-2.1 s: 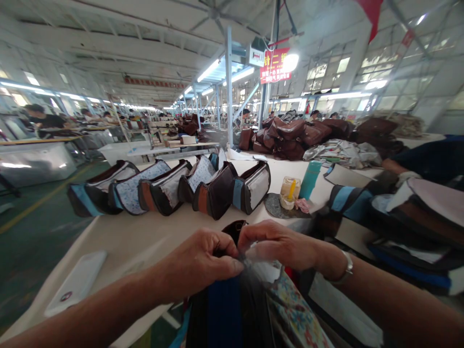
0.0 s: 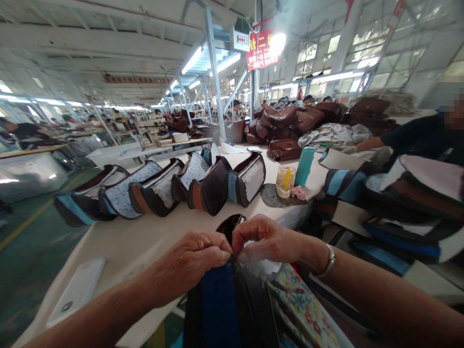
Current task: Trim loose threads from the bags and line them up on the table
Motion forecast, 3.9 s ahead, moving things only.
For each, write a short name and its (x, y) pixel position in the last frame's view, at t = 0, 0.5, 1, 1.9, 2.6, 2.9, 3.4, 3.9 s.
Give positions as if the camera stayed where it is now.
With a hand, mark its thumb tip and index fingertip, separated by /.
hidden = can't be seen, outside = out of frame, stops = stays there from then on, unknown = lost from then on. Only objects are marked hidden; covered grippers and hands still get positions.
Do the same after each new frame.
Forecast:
left hand: (227, 257)/(220, 270) (231, 253)/(226, 268) (222, 258)/(221, 274) (234, 273)/(221, 289) (234, 265)/(215, 279) (226, 263)/(211, 279) (227, 265)/(213, 285) (226, 262)/(214, 280)
right hand: (240, 266)/(239, 260) (240, 247)/(241, 254) (237, 256)/(239, 256) (254, 278)/(239, 278) (240, 241)/(241, 260) (241, 240)/(234, 240) (246, 270)/(232, 265) (246, 264)/(245, 273)

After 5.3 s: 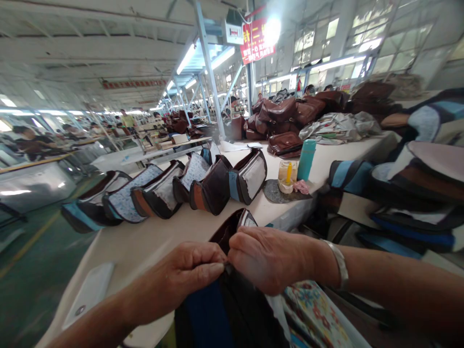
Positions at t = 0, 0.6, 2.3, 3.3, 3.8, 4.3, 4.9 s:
black bag with royal blue stripe: (223, 300) (227, 304) (361, 243) hidden hidden hidden (318, 277)
black bag with light blue stripe: (208, 153) (208, 153) (208, 153) (208, 153) (207, 159) (208, 119) (226, 283)
right hand: (237, 269)/(242, 270) (237, 245)/(229, 253) (327, 171)/(339, 182) (196, 151)/(198, 149) (199, 154)/(202, 153) (195, 99)/(198, 96) (227, 283)/(209, 256)

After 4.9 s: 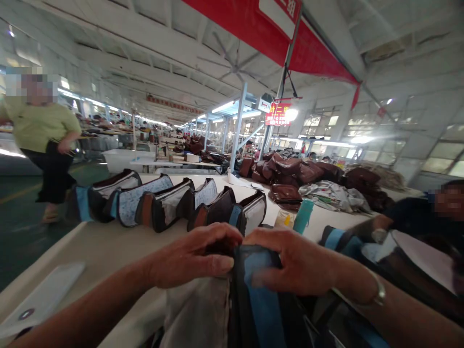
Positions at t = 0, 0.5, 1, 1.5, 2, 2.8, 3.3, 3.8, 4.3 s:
black bag with light blue stripe: (236, 304) (233, 296) (223, 289) (218, 299) (217, 302) (214, 306) (210, 314) (213, 325) (227, 322)
left hand: (234, 263)/(240, 250) (259, 269)/(253, 272) (248, 285)/(245, 283) (245, 288)/(234, 286) (244, 292)/(234, 290) (233, 284)/(233, 289) (232, 282)/(233, 291) (249, 300)/(231, 309) (249, 304)/(250, 319)
right hand: (258, 288)/(247, 265) (267, 284)/(269, 268) (263, 273)/(257, 266) (246, 282)/(249, 275) (240, 290)/(250, 280) (249, 282)/(251, 282) (248, 283)/(247, 291) (258, 309)/(248, 303) (263, 301)/(264, 307)

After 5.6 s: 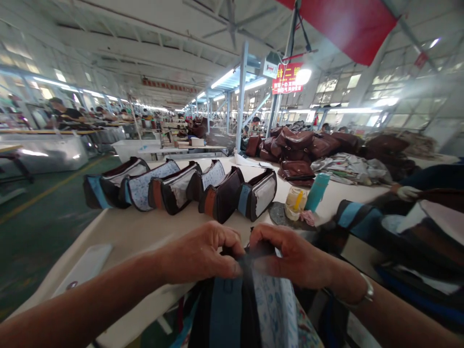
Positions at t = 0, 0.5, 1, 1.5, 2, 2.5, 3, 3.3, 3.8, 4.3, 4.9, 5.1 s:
black bag with light blue stripe: (243, 304) (254, 286) (255, 286) (251, 291) (249, 296) (259, 295) (256, 295) (247, 292) (240, 300) (251, 288) (264, 308) (265, 308)
left hand: (238, 275)/(236, 275) (249, 260)/(246, 260) (262, 255)/(248, 258) (248, 249)/(243, 260) (259, 254)/(239, 268) (264, 261)/(247, 272) (265, 242)/(249, 275) (257, 243)/(230, 248) (267, 263)/(265, 250) (238, 218)/(241, 224) (263, 287)/(249, 276) (264, 285)/(251, 275)
right hand: (254, 270)/(258, 261) (262, 248)/(262, 252) (269, 254)/(266, 255) (269, 254)/(259, 250) (268, 265)/(264, 274) (270, 259)/(277, 272) (274, 269)/(280, 275) (282, 264)/(280, 249) (261, 269)/(269, 273) (269, 275)/(264, 244) (270, 282)/(264, 270) (264, 283)/(266, 270)

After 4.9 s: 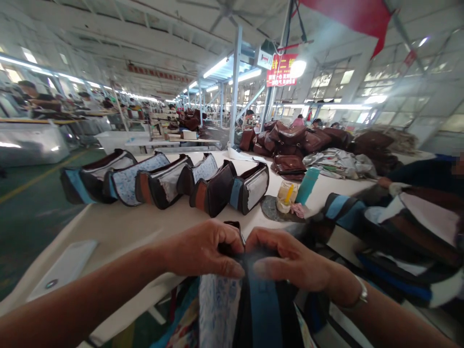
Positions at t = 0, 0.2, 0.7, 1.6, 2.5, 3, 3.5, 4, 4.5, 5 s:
black bag with light blue stripe: (246, 300) (248, 299) (250, 296) (263, 304) (228, 289) (211, 303) (215, 299) (218, 299) (215, 299) (220, 298)
left hand: (247, 279)/(234, 268) (248, 277)/(236, 268) (246, 260)/(240, 266) (266, 279)/(246, 287) (219, 244)/(210, 253) (230, 273)/(217, 276) (232, 267)/(214, 274) (232, 261)/(220, 266) (222, 264)/(220, 269) (224, 267)/(221, 276)
right hand: (253, 274)/(249, 263) (248, 275)/(251, 262) (254, 263)/(257, 263) (277, 253)/(277, 269) (245, 287)/(244, 256) (227, 286)/(236, 264) (231, 266)/(235, 265) (236, 254)/(237, 262) (241, 252)/(233, 250) (236, 246)/(233, 250)

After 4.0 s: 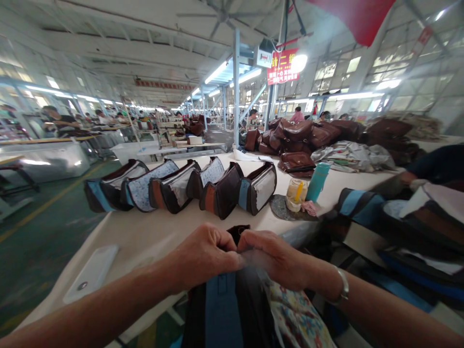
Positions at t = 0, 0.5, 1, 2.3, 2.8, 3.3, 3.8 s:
left hand: (242, 261)/(231, 266) (233, 264)/(231, 269) (234, 267)/(232, 276) (229, 261)/(218, 273) (226, 262)/(224, 271) (226, 257)/(217, 269) (241, 268)/(222, 276)
right hand: (246, 254)/(247, 262) (251, 252)/(243, 250) (246, 247)/(243, 250) (239, 254)/(240, 256) (236, 252)/(239, 257) (241, 258)/(239, 256) (251, 271)/(247, 281)

